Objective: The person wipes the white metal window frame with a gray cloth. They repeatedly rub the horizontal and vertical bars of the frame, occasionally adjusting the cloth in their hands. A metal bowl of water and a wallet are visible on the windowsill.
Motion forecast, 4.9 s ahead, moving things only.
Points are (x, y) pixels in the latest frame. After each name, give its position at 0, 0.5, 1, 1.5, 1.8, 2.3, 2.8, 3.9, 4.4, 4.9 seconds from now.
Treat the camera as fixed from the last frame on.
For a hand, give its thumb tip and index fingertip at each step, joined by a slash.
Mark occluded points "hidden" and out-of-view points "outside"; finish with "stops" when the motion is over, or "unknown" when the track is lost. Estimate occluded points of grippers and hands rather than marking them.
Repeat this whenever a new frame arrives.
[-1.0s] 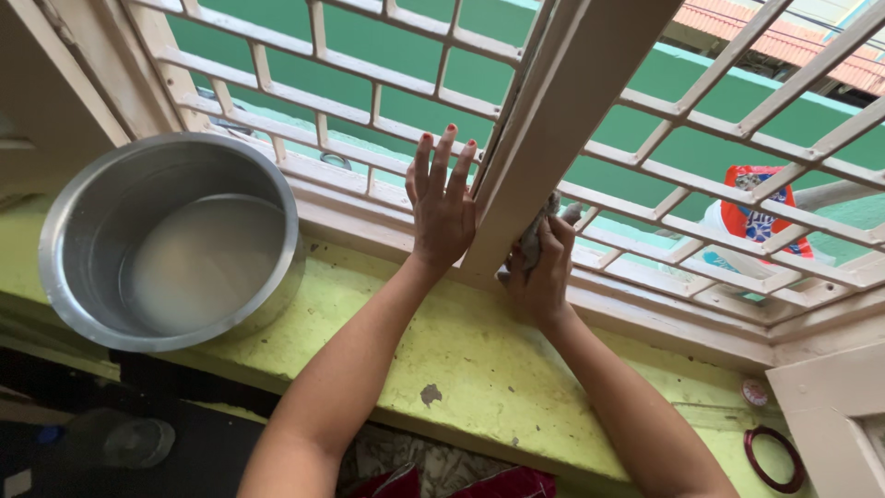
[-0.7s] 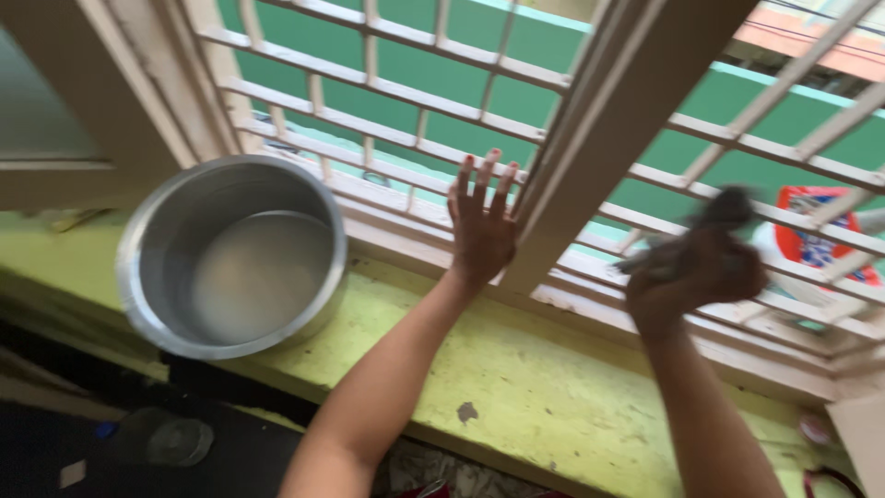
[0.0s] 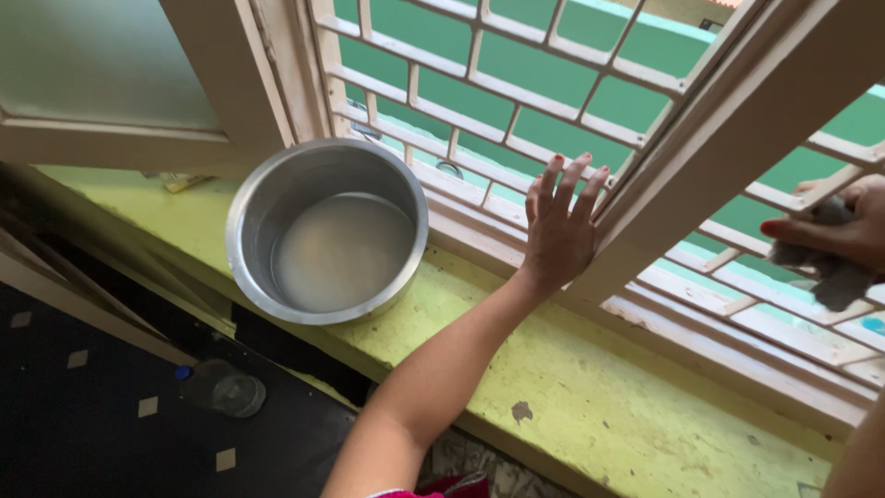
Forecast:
gray cloth: (827, 256) outside (843, 226) (837, 280) (783, 248) (819, 258) (763, 231) (705, 233) (630, 296) (779, 142)
left hand: (586, 219)/(603, 171) (612, 217)/(608, 174) (601, 212)/(606, 171) (612, 214)/(607, 172) (611, 215)/(608, 173) (593, 212)/(603, 170) (602, 215)/(601, 175) (596, 214)/(607, 173) (595, 210)/(603, 174) (586, 216)/(607, 176)
right hand: (768, 229)/(792, 235) (809, 227)/(840, 228) (732, 252)/(842, 233) (784, 243)/(819, 244) (763, 220)/(824, 219) (852, 236)/outside (828, 195)/(837, 188) (676, 224)/(759, 190) (576, 308)/(561, 280) (699, 141)/(699, 93)

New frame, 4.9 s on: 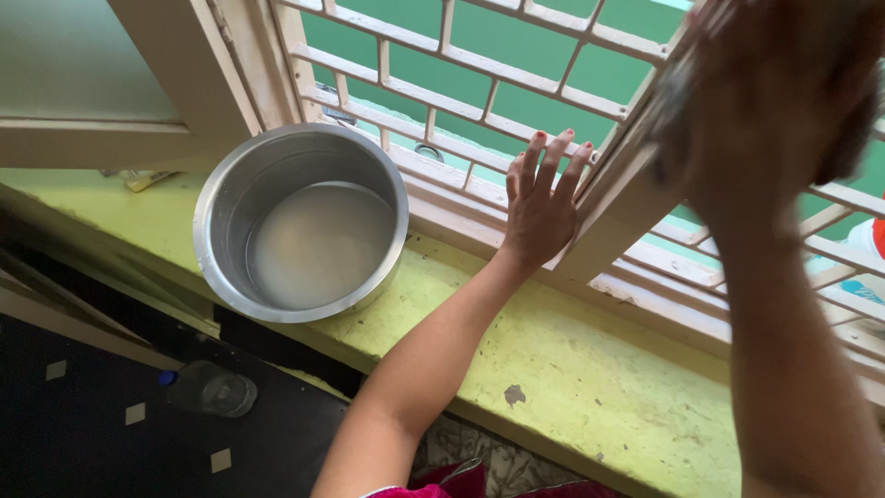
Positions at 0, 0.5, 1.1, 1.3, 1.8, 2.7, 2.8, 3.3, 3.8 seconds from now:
gray cloth: (761, 104) (880, 115) (616, 250) (604, 260) (678, 170) (602, 273) (600, 275) (604, 277) (576, 285)
left hand: (567, 191)/(586, 148) (542, 174)/(547, 140) (521, 160)/(511, 134) (525, 161)/(511, 134) (536, 163)/(521, 129) (538, 168)/(523, 133) (539, 170)/(524, 134) (556, 182)/(546, 144) (558, 182)/(551, 145)
right hand: (679, 107)/(679, 55) (721, 39)/outside (535, 230)/(529, 200) (530, 258)/(523, 228) (665, 161)/(667, 156) (602, 270)/(636, 243) (600, 273)/(638, 248) (576, 290)/(573, 283) (536, 315)/(525, 291)

